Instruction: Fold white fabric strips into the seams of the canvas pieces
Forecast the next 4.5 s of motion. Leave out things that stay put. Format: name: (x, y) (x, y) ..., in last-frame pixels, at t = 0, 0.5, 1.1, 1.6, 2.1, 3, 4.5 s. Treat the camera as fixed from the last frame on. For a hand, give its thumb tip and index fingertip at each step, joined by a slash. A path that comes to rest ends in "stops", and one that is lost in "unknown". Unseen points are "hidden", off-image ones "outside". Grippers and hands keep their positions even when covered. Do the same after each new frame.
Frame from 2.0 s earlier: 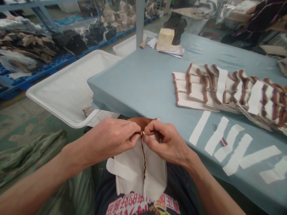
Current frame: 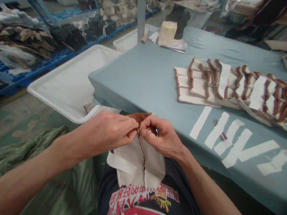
cream canvas pouch with brown lining: (140, 154) (140, 153) (138, 152) (142, 154) (140, 154) (137, 149) (152, 156)
left hand: (130, 129)/(129, 135) (132, 129)/(131, 135) (134, 133)/(131, 139) (140, 134)/(133, 141) (135, 137)/(134, 143) (131, 133)/(134, 139) (144, 149)/(138, 158)
right hand: (140, 132)/(143, 135) (140, 131)/(144, 135) (136, 134)/(145, 139) (141, 142)/(147, 143) (142, 143)/(143, 145) (145, 136)/(144, 138) (151, 150)/(156, 155)

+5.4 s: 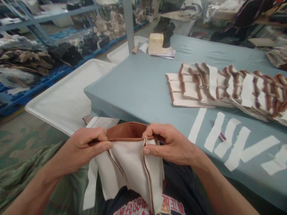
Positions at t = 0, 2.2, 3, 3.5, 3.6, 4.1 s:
cream canvas pouch with brown lining: (132, 162) (141, 165) (138, 169) (137, 170) (137, 170) (136, 167)
left hand: (110, 142)/(98, 154) (129, 143)/(126, 152) (124, 144)/(129, 148) (121, 144)/(112, 155) (122, 145)/(116, 153) (129, 145)/(125, 153)
right hand: (139, 150)/(148, 147) (143, 145)/(141, 148) (138, 148)/(138, 152) (137, 148)/(137, 152) (137, 148)/(137, 152) (133, 145)/(140, 153)

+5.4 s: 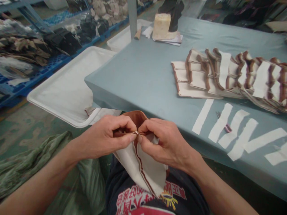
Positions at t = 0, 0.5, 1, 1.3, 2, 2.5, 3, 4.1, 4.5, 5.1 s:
cream canvas pouch with brown lining: (141, 155) (141, 155) (141, 151) (140, 149) (136, 149) (135, 146) (132, 147) (147, 152) (139, 145) (132, 145)
left hand: (132, 135)/(131, 140) (129, 133)/(128, 139) (128, 136)/(138, 136) (125, 135)/(139, 136) (132, 133)/(125, 142) (128, 138)/(121, 149) (133, 134)/(121, 148) (135, 148)/(118, 163) unknown
right hand: (142, 136)/(141, 141) (140, 136)/(140, 140) (143, 139)/(143, 140) (140, 136)/(142, 138) (137, 134)/(136, 140) (137, 140)/(133, 145) (133, 138)/(142, 142) (141, 151)/(147, 140) (145, 140)/(160, 137) (129, 149)/(146, 141)

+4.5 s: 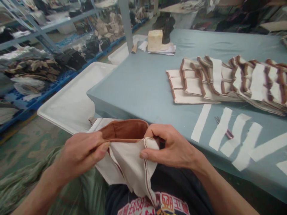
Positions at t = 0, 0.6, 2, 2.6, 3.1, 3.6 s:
cream canvas pouch with brown lining: (130, 158) (124, 158) (130, 159) (126, 166) (134, 165) (137, 161)
right hand: (136, 153)/(151, 149) (120, 163)/(139, 153) (134, 148)/(141, 151) (133, 146)/(140, 148) (138, 149)/(143, 151) (141, 148)/(143, 151)

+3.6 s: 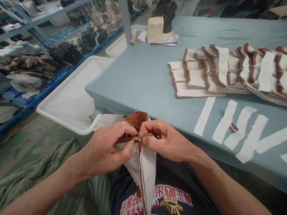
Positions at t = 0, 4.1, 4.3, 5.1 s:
cream canvas pouch with brown lining: (141, 156) hidden (141, 143) (142, 156)
white fabric strip: (204, 116) (189, 116) (167, 124) (152, 141)
right hand: (144, 143)/(147, 146) (187, 111)/(189, 115) (164, 125)/(164, 128) (155, 147)/(148, 139)

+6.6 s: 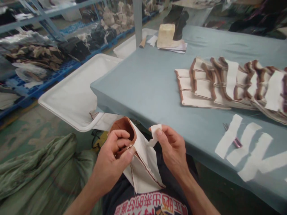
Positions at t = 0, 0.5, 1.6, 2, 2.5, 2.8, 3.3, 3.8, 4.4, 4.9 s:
cream canvas pouch with brown lining: (137, 156) (127, 156) (122, 154) (120, 154) (121, 154) (122, 153) (124, 153) (123, 153) (123, 155) (130, 157)
white fabric strip: (155, 134) (137, 148) (126, 148) (125, 148) (127, 147) (129, 145) (132, 144) (132, 144) (130, 142) (135, 143)
left hand: (134, 147)/(128, 140) (120, 142)/(120, 151) (123, 140)/(112, 154) (122, 141)/(115, 154) (125, 140)/(116, 154) (126, 138)/(118, 153) (130, 147)/(129, 143) (131, 147)/(129, 144) (128, 147)/(130, 146) (129, 150)/(137, 148)
right hand: (156, 129)/(152, 135) (135, 146)/(139, 154) (127, 146)/(131, 153) (126, 146)/(131, 153) (129, 144)/(133, 150) (130, 142)/(133, 149) (131, 142)/(134, 148) (131, 142)/(135, 148) (130, 144)/(135, 149) (134, 145)/(140, 149)

